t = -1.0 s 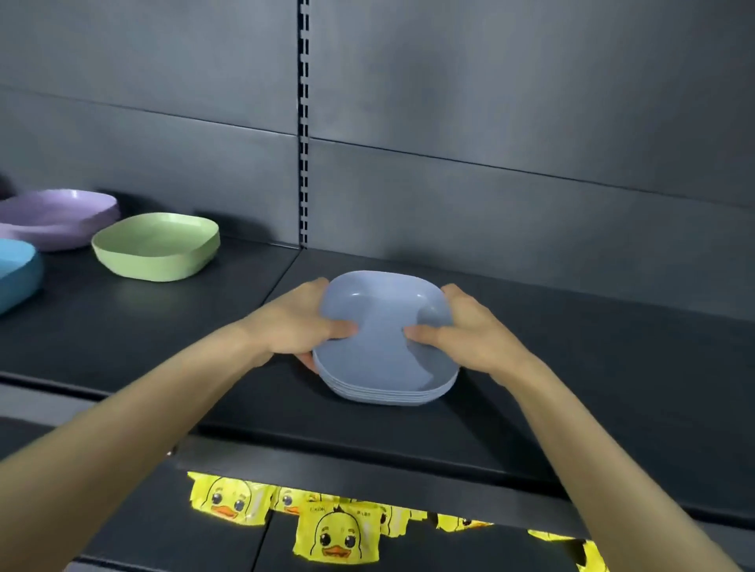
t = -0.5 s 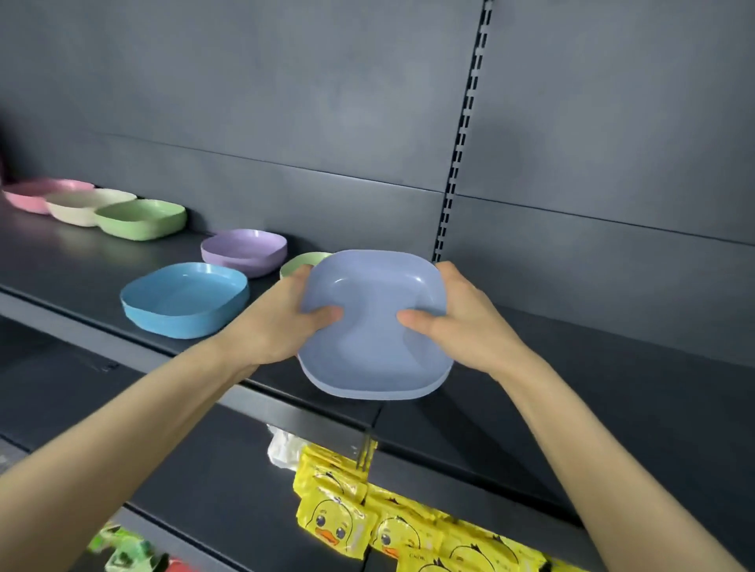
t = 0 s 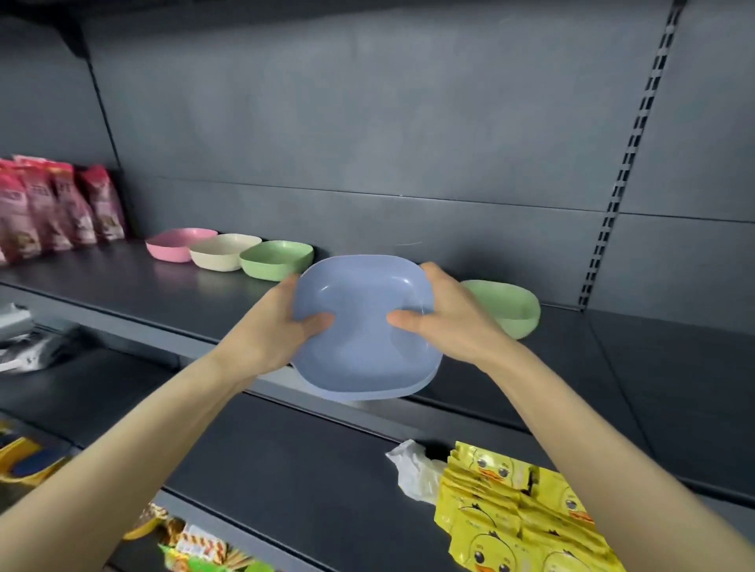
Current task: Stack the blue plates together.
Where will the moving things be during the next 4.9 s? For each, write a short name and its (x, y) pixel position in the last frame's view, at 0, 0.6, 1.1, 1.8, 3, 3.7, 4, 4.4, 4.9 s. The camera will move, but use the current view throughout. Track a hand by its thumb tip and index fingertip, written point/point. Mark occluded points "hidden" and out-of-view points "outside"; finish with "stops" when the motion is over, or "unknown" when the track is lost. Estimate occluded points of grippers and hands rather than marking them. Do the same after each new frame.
periwinkle blue plate stack: (365, 326) (330, 281) (334, 295) (338, 292) (349, 273) stops
purple plate stack: (403, 283) (403, 283) (403, 283) (385, 278) (397, 279) stops
left hand: (334, 312)/(335, 281) (301, 275)/(295, 240) (292, 299)/(301, 272) (310, 302)/(300, 303) (331, 280)/(324, 284) (328, 279)/(313, 277) stops
right hand: (390, 307)/(398, 279) (339, 272)/(350, 265) (332, 286)/(348, 273) (366, 294)/(364, 291) (375, 293)/(386, 296) (377, 291)/(394, 293) (376, 290)/(390, 294) (375, 290)/(379, 294) (374, 289)/(377, 287)

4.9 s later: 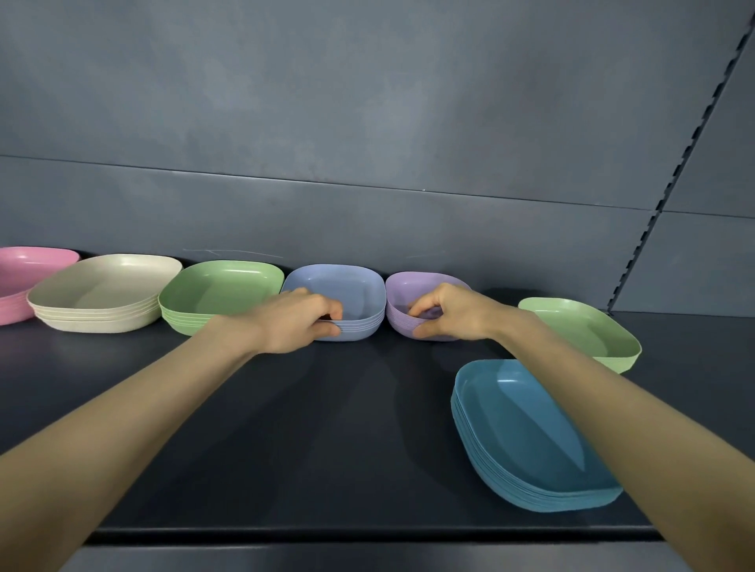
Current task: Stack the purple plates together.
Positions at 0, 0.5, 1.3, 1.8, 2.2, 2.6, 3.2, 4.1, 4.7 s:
periwinkle blue plate stack: (335, 301) (313, 297) stops
teal blue plate stack: (534, 434) (534, 434) (534, 434) (562, 375) (550, 333) (526, 311) stops
light green plate stack: (583, 333) (583, 333) (583, 333) (623, 342) (624, 327) (605, 314) stops
left hand: (336, 326)/(321, 333) (424, 303)/(428, 282) (661, 519)/(586, 451) (601, 422)/(574, 413) (578, 358)/(556, 358) (550, 329)/(534, 328) (545, 325)/(530, 334) (549, 323)/(534, 335) (556, 329)/(540, 326)
right hand: (412, 330)/(407, 323) (508, 300)/(498, 277) (611, 386)/(590, 335) (657, 370)/(644, 371) (654, 348)/(639, 348) (630, 329)/(612, 328) (606, 328)/(606, 340) (602, 330)/(611, 341) (603, 332)/(591, 316)

